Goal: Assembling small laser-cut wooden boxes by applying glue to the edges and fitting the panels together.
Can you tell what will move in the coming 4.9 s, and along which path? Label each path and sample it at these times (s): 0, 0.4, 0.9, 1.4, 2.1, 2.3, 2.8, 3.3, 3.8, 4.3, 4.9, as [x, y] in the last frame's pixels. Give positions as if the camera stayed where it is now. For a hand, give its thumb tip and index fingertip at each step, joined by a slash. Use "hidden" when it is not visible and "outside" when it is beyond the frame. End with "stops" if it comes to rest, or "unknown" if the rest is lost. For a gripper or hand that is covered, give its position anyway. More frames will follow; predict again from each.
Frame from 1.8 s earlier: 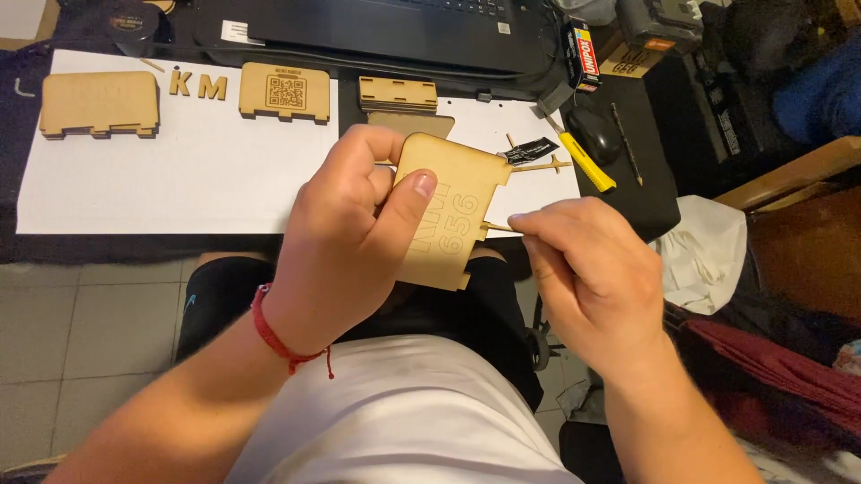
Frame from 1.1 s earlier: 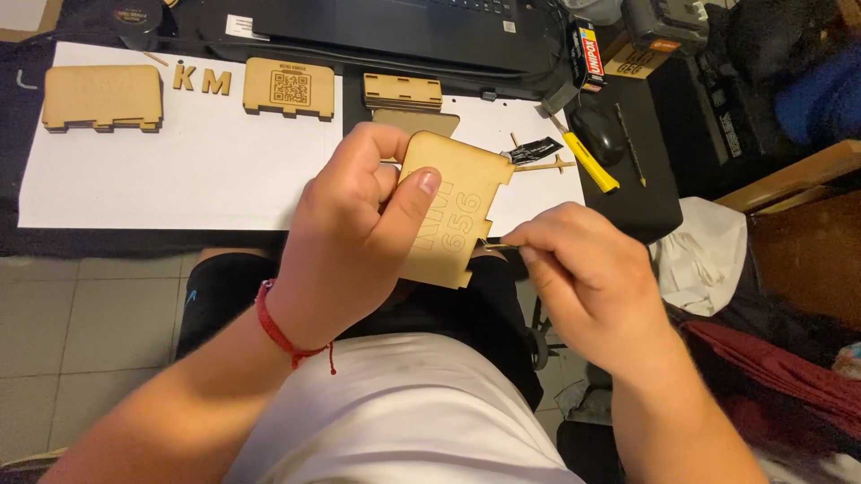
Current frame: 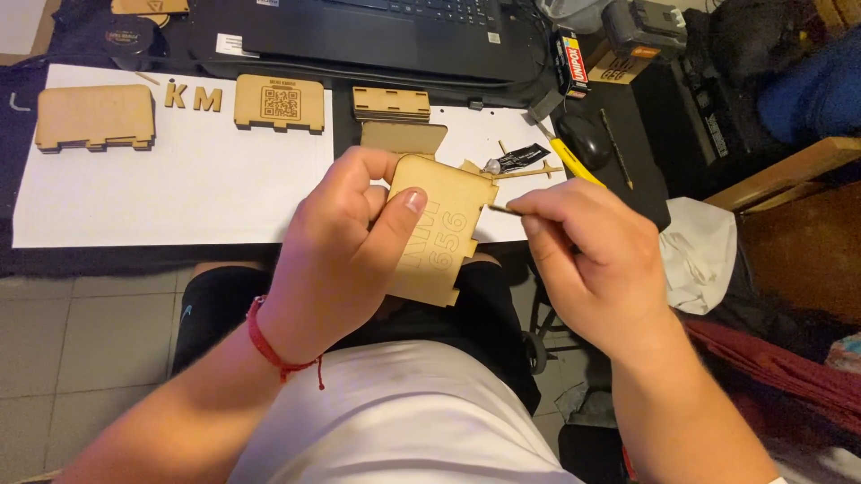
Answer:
tabbed wooden panel engraved KM 656: [435, 230] [435, 232] [437, 246] [438, 254] [431, 241] [431, 240] [432, 242] [436, 255] [429, 245] [432, 207] [437, 194]
thin wooden glue applicator stick: [506, 210] [506, 211] [526, 203] [504, 212] [502, 207] [497, 222] [528, 204] [516, 202] [530, 229] [482, 255] [470, 269]
left hand: [414, 197]/[411, 193] [412, 200]/[412, 193] [411, 202]/[420, 206] [418, 204]/[435, 211] [410, 204]/[406, 205] [408, 208]/[400, 206] [404, 205]/[402, 207] [408, 211]/[418, 213] [402, 204]/[410, 203] [410, 169]/[409, 168] [414, 159]/[413, 159]
right hand: [532, 215]/[515, 210] [538, 216]/[518, 211] [541, 209]/[534, 204] [517, 219]/[507, 218] [534, 213]/[518, 209] [528, 228]/[513, 223] [546, 213]/[538, 204] [524, 206]/[516, 205] [548, 230]/[540, 226] [507, 260]/[492, 257] [493, 270]/[480, 263]

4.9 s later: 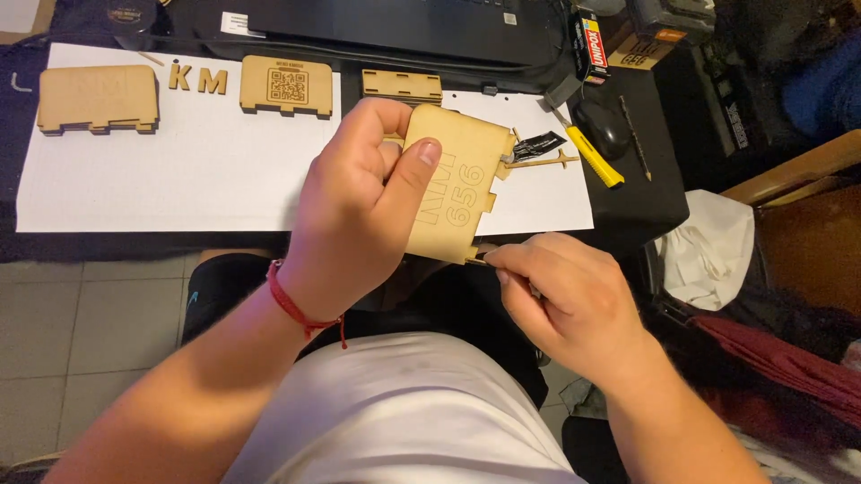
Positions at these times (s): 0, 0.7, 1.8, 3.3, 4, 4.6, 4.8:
tabbed wooden panel engraved KM 656: [451, 184] [453, 183] [451, 186] [456, 219] [356, 192] [340, 211] [335, 212]
thin wooden glue applicator stick: [483, 263] [486, 269] [490, 251] [529, 188] [536, 176] [520, 137] [520, 143]
left hand: [428, 146]/[426, 147] [429, 144]/[427, 148] [427, 145]/[431, 146] [429, 275]/[456, 245] [340, 212]/[354, 183] [338, 237]/[332, 201] [326, 236]/[328, 202]
right hand: [507, 265]/[494, 258] [513, 268]/[496, 267] [519, 259]/[498, 249] [538, 188]/[537, 191] [551, 185]/[541, 189] [534, 141]/[532, 143] [536, 149]/[532, 149]

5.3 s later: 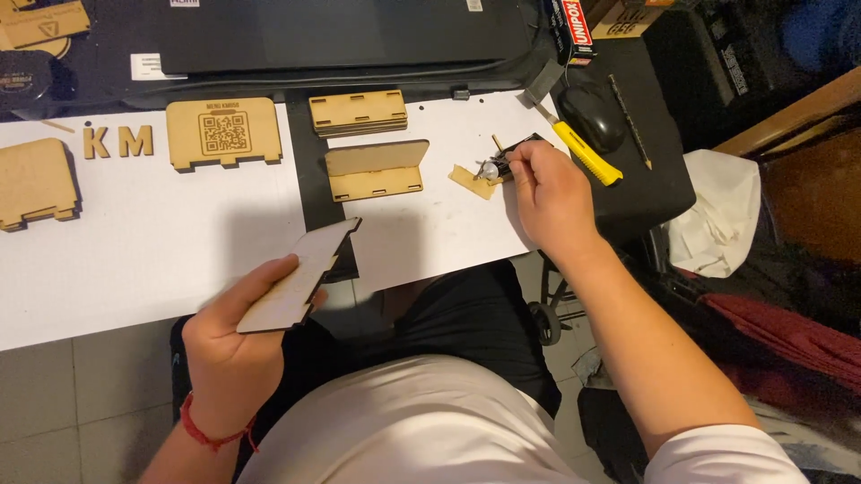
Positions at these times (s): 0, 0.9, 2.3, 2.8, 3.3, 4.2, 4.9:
tabbed wooden panel engraved KM 656: [303, 276] [290, 284] [324, 286] [365, 301] [389, 374] [397, 379] [399, 385]
thin wooden glue applicator stick: [495, 163] [485, 189] [542, 200] [492, 313] [480, 321] [489, 333] [488, 339]
left hand: [303, 301]/[294, 267] [284, 313]/[283, 276] [305, 316]/[300, 278] [316, 326]/[345, 300] [382, 347]/[339, 392] [391, 355]/[379, 389] [392, 364]/[395, 384]
right hand: [518, 166]/[515, 160] [501, 202]/[500, 198] [560, 222]/[545, 218] [507, 317]/[501, 310] [518, 323]/[518, 323] [533, 329]/[525, 326] [529, 341]/[528, 332]

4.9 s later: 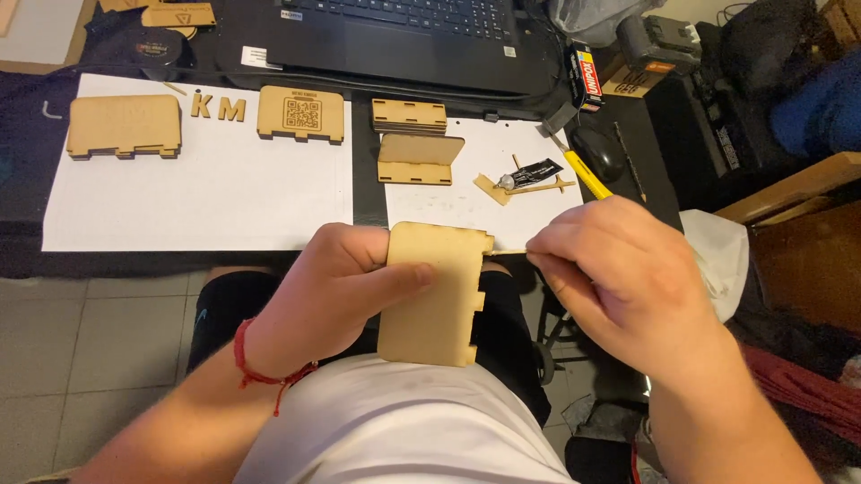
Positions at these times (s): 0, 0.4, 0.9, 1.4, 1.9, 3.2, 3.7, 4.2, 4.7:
tabbed wooden panel engraved KM 656: [432, 293] [431, 294] [430, 295] [431, 287] [439, 274] stops
thin wooden glue applicator stick: [509, 251] [507, 251] [507, 244] [507, 267] [501, 285] [498, 291] [500, 293] [500, 289] [498, 284]
left hand: [431, 270]/[427, 297] [432, 271]/[436, 293] [431, 272]/[435, 292] [431, 264]/[380, 294] [435, 253]/[369, 270] [436, 253]/[371, 274] [434, 252]/[365, 266] [439, 253]/[382, 281] [441, 252]/[386, 283]
right hand: [539, 253]/[539, 247] [540, 253]/[536, 250] [536, 246]/[535, 242] [537, 266]/[535, 264] [533, 286]/[525, 284] [531, 302]/[525, 289] [536, 296]/[525, 285] [531, 293]/[524, 286] [525, 291]/[517, 277]

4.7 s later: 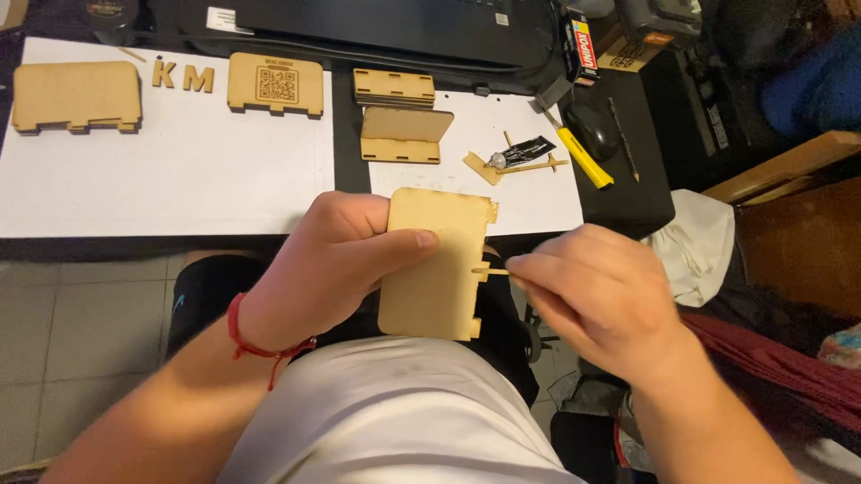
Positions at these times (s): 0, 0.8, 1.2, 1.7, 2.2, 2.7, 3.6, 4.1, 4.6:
tabbed wooden panel engraved KM 656: [433, 263] [354, 171] [345, 172] [339, 180] [333, 182] [331, 185] [385, 197] [393, 202] [397, 206]
thin wooden glue applicator stick: [494, 272] [505, 167] [506, 170] [499, 174] [494, 174] [496, 172] [467, 246] [462, 259] [463, 269]
left hand: [433, 237]/[375, 271] [333, 153]/[310, 185] [324, 154]/[319, 181] [320, 163]/[338, 163] [313, 164]/[329, 172] [311, 169]/[310, 189] [376, 173]/[331, 213] [387, 178]/[331, 217] [391, 180]/[336, 219]
right hand: [523, 278]/[514, 264] [517, 173]/[517, 181] [515, 178]/[515, 184] [509, 186]/[506, 188] [504, 185]/[506, 201] [509, 175]/[492, 190] [490, 252]/[493, 250] [483, 263]/[486, 257] [489, 272]/[489, 269]

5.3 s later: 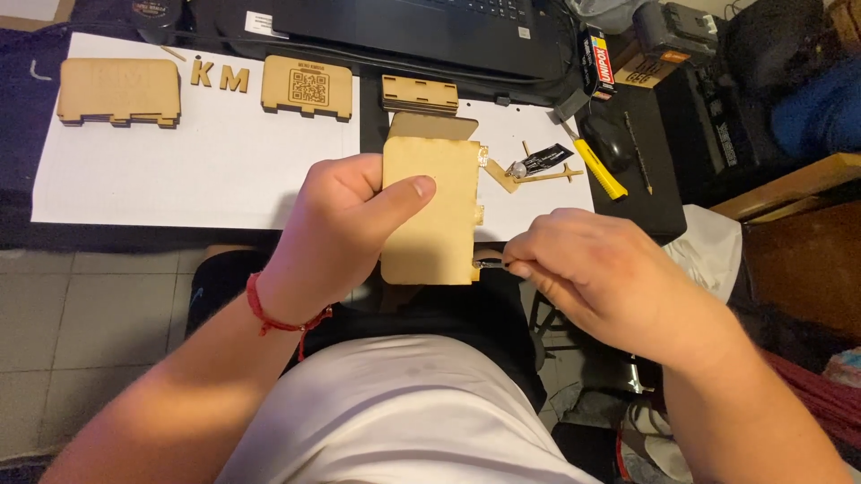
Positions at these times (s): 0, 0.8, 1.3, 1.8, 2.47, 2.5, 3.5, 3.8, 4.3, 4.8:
tabbed wooden panel engraved KM 656: [430, 211] [436, 216] [464, 221] [464, 227] [467, 233] [468, 233] [475, 232] [476, 224] [478, 221] [481, 230]
thin wooden glue applicator stick: [492, 265] [522, 278] [482, 269] [483, 278] [482, 282] [483, 282] [492, 312] [498, 289] [507, 308] [494, 309]
left hand: [425, 186]/[384, 223] [409, 163]/[420, 212] [449, 166]/[478, 209] [452, 168]/[463, 222] [456, 172]/[469, 228] [456, 172]/[469, 229] [464, 168]/[439, 224] [462, 157]/[477, 214] [457, 157]/[423, 209] [463, 164]/[436, 217]
right hand: [517, 268]/[514, 269] [544, 280]/[534, 285] [503, 276]/[504, 278] [503, 281]/[501, 276] [498, 284]/[504, 279] [497, 286]/[503, 283] [513, 308]/[494, 307] [514, 293]/[507, 286] [522, 310]/[513, 299] [517, 299]/[501, 301]

